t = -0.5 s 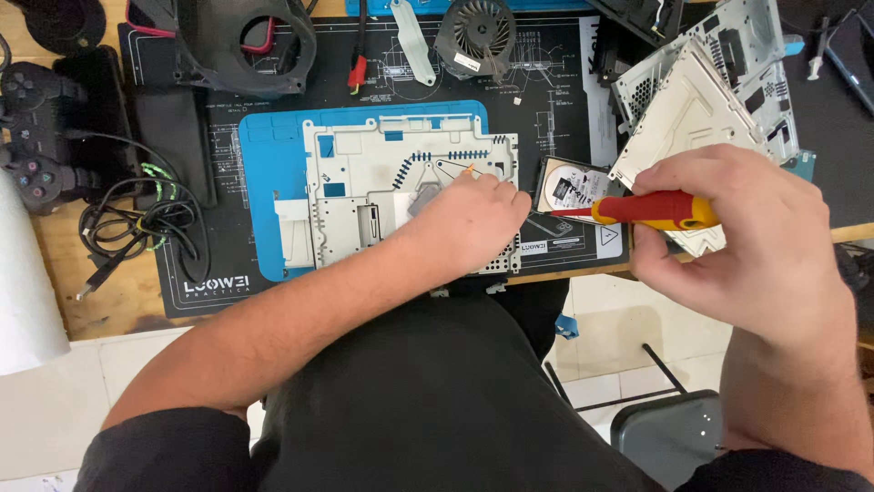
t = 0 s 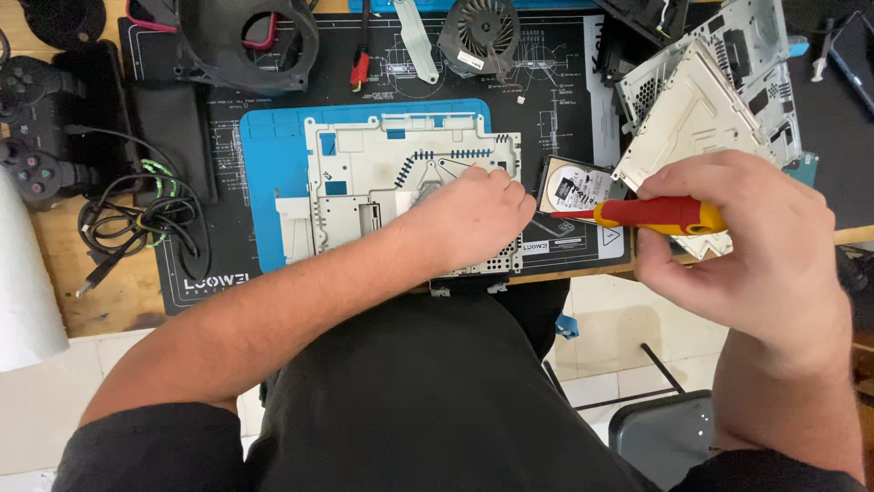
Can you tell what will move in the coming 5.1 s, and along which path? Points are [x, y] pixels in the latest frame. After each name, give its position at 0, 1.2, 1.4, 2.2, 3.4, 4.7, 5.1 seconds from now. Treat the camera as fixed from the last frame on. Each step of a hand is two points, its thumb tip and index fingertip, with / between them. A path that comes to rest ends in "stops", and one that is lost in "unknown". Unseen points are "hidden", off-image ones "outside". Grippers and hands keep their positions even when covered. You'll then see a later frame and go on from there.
red and yellow screwdriver: [645, 213] [605, 215] [587, 208] [663, 197] [644, 203] [390, 256] [375, 265]
left hand: [499, 214]/[511, 210] [487, 189]/[491, 195] [502, 200]/[490, 199] [484, 148]/[446, 163] [375, 42]/[352, 56] [366, 248]/[370, 224] [367, 253]/[381, 256]
right hand: [656, 216]/[657, 190] [619, 226]/[611, 193] [593, 222]/[588, 184] [663, 211]/[725, 162] [640, 217]/[692, 173] [371, 273]/[387, 244] [397, 286]/[400, 288]

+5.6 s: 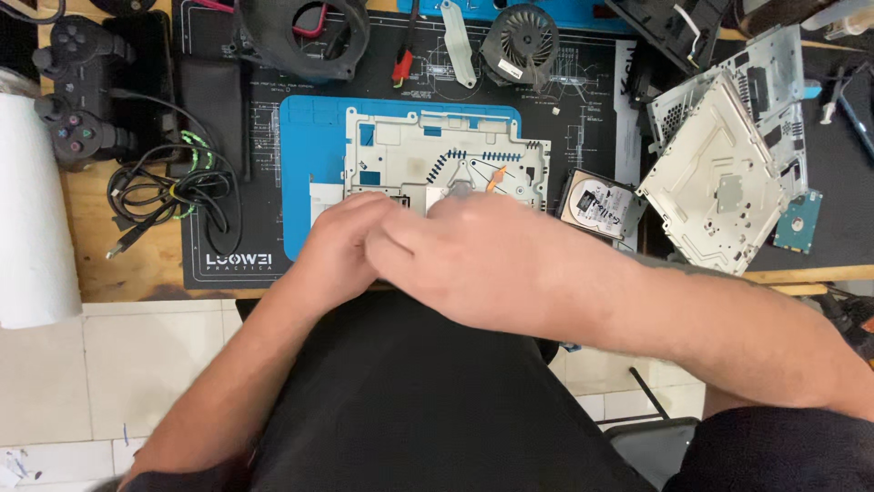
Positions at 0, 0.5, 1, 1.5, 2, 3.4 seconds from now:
red and yellow screwdriver: [410, 240] [398, 237] [385, 234] hidden hidden [463, 208]
right hand: [416, 256]/[413, 258] [416, 261]/[415, 256] [403, 262]/[393, 252] [438, 231]/[412, 243] [409, 250]/[393, 252] [467, 233]/[443, 203]

